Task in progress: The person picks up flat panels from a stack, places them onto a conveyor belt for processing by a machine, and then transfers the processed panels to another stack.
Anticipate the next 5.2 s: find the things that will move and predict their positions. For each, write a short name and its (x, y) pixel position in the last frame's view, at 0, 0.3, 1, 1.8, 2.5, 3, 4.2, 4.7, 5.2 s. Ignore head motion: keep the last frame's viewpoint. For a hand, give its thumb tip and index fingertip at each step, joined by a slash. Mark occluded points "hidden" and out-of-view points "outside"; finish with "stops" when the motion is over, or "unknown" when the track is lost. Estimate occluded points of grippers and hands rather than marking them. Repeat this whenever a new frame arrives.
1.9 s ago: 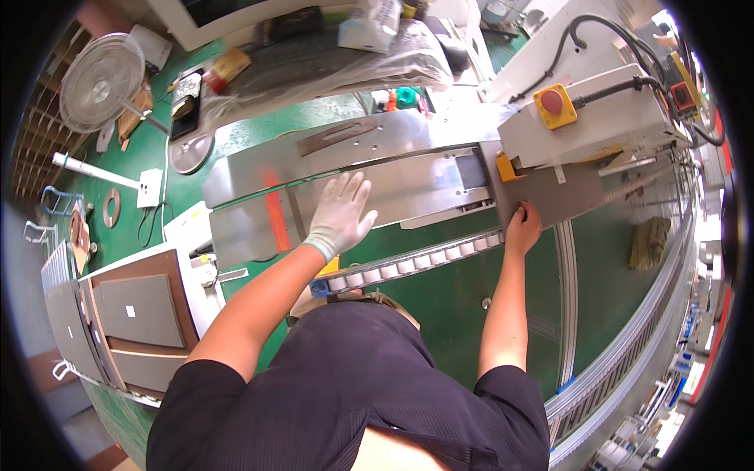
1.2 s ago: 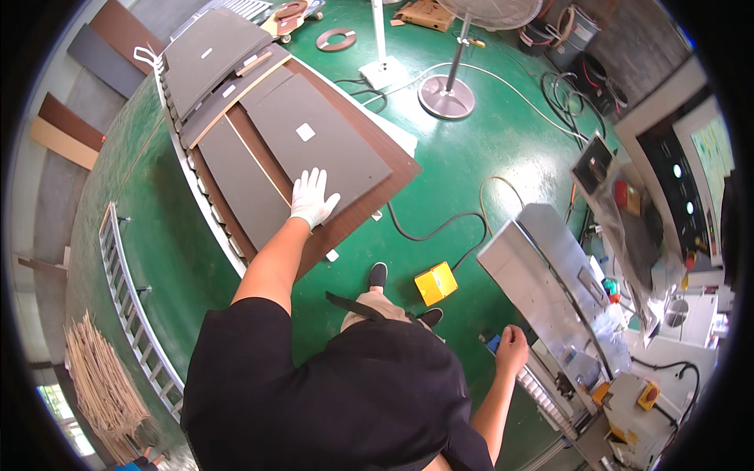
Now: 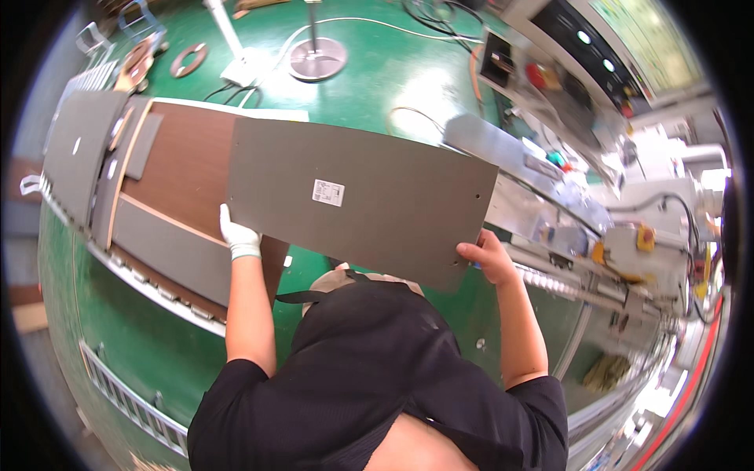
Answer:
wide rectangular grey panel: (351, 198) (430, 213) (493, 224) (581, 260) (610, 268) (611, 291) hidden hidden hidden
left hand: (225, 203)/(242, 189) (298, 215)/(307, 204) (373, 198)/(379, 200) (506, 230)/(499, 240) (500, 274)/(496, 264) (455, 244)/(451, 231) (205, 281)/(198, 282) (146, 253)/(155, 259) (113, 236)/(116, 245)
right hand: (458, 246)/(451, 232) (525, 249)/(522, 247) (502, 262)/(515, 251) (572, 282)/(580, 275) (568, 277)/(569, 272) (542, 241)/(545, 236) (303, 245)/(299, 238) (223, 225)/(210, 209) (228, 228)/(213, 212)

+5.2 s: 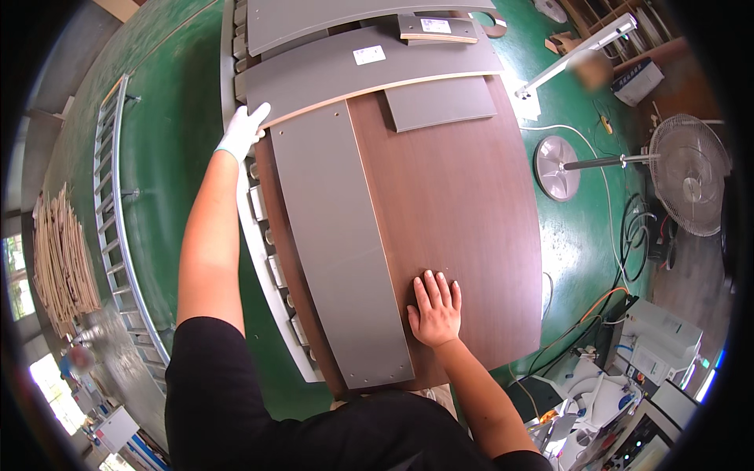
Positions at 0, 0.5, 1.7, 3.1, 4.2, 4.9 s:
long narrow grey panel: (369, 61) (334, 228) (458, 333) outside outside outside
small grey wooden piece: (436, 28) (378, 134) (445, 294) stops
left hand: (269, 106)/(258, 111) (288, 307)/(286, 299) (429, 365)/(448, 355) (514, 372)/(504, 364) (495, 446)/(519, 444) (495, 469)/(514, 469)
right hand: (411, 307)/(418, 278) (412, 298)/(421, 269) (477, 385)/(472, 377) outside outside outside

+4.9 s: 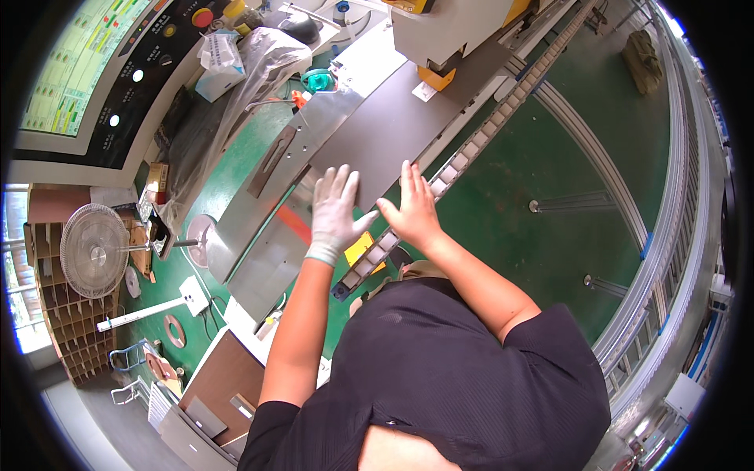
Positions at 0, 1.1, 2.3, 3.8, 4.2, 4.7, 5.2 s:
long narrow grey panel: (406, 112) (452, 110) hidden hidden hidden hidden hidden
small grey wooden piece: (244, 407) (247, 414) (257, 290) (267, 331) (234, 224) (242, 249) (233, 227)
left hand: (372, 210)/(353, 172) (248, 388)/(240, 396) (261, 313)/(263, 292) (273, 344)/(250, 327) (242, 372)/(218, 367) (321, 406)/(307, 406) (316, 432)/(320, 429)
right hand: (381, 202)/(411, 162) (339, 269)/(340, 260) (274, 284)/(272, 281) (280, 340)/(251, 320) (248, 237)/(227, 211) (245, 263)/(221, 247) (310, 402)/(302, 398)

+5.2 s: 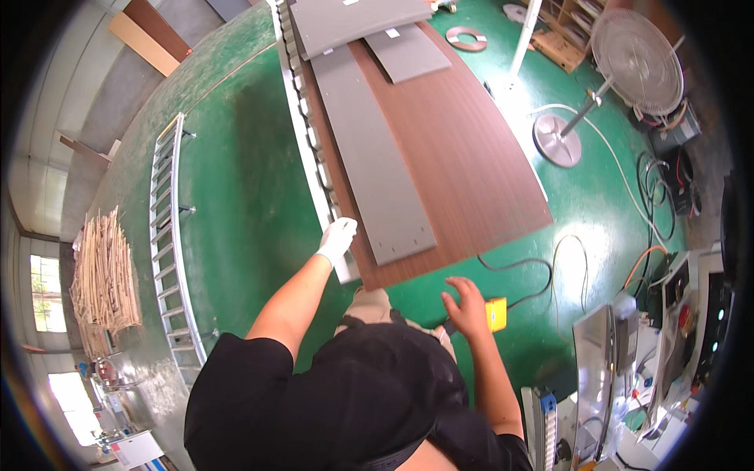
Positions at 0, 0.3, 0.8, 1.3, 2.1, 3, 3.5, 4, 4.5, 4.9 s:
large square grey panel: (353, 16) (353, 16) (359, 10) (319, 22) (428, 194) (544, 417) (549, 458) outside outside outside
left hand: (353, 224)/(352, 225) (333, 157)/(340, 164) (323, 57)/(332, 59) (339, 114)/(349, 115) (316, 180)/(333, 179) (421, 320)/(428, 343) (425, 394)/(425, 384) (397, 329)/(394, 320) (403, 326)/(399, 318) (395, 312)/(395, 307)
right hand: (445, 295)/(450, 282) (379, 210)/(385, 188) (370, 201)/(382, 180) (374, 184)/(387, 170) (476, 337)/(479, 334) outside/(470, 469) (459, 400)/(458, 383) (475, 458)/(481, 452) outside (495, 413)/(491, 405)

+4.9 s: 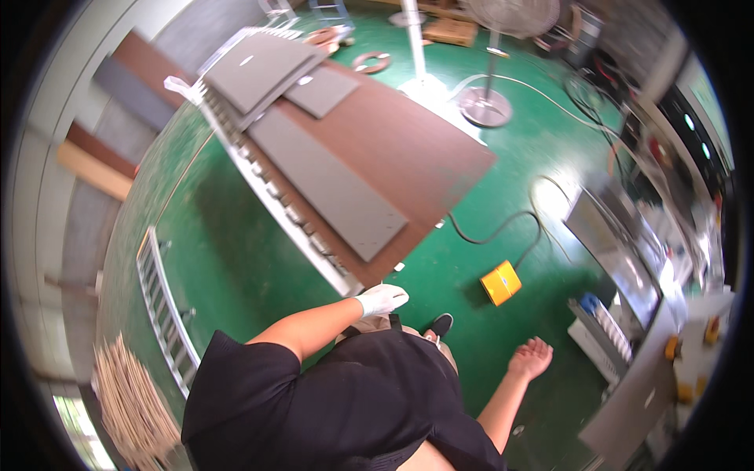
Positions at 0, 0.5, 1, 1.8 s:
left hand: (406, 302)/(405, 300) (317, 267)/(321, 274) (273, 245)/(277, 251) (206, 228)/(209, 229)
right hand: (551, 346)/(543, 342) (366, 246)/(369, 239) (360, 226)/(361, 225) (246, 167)/(246, 166)

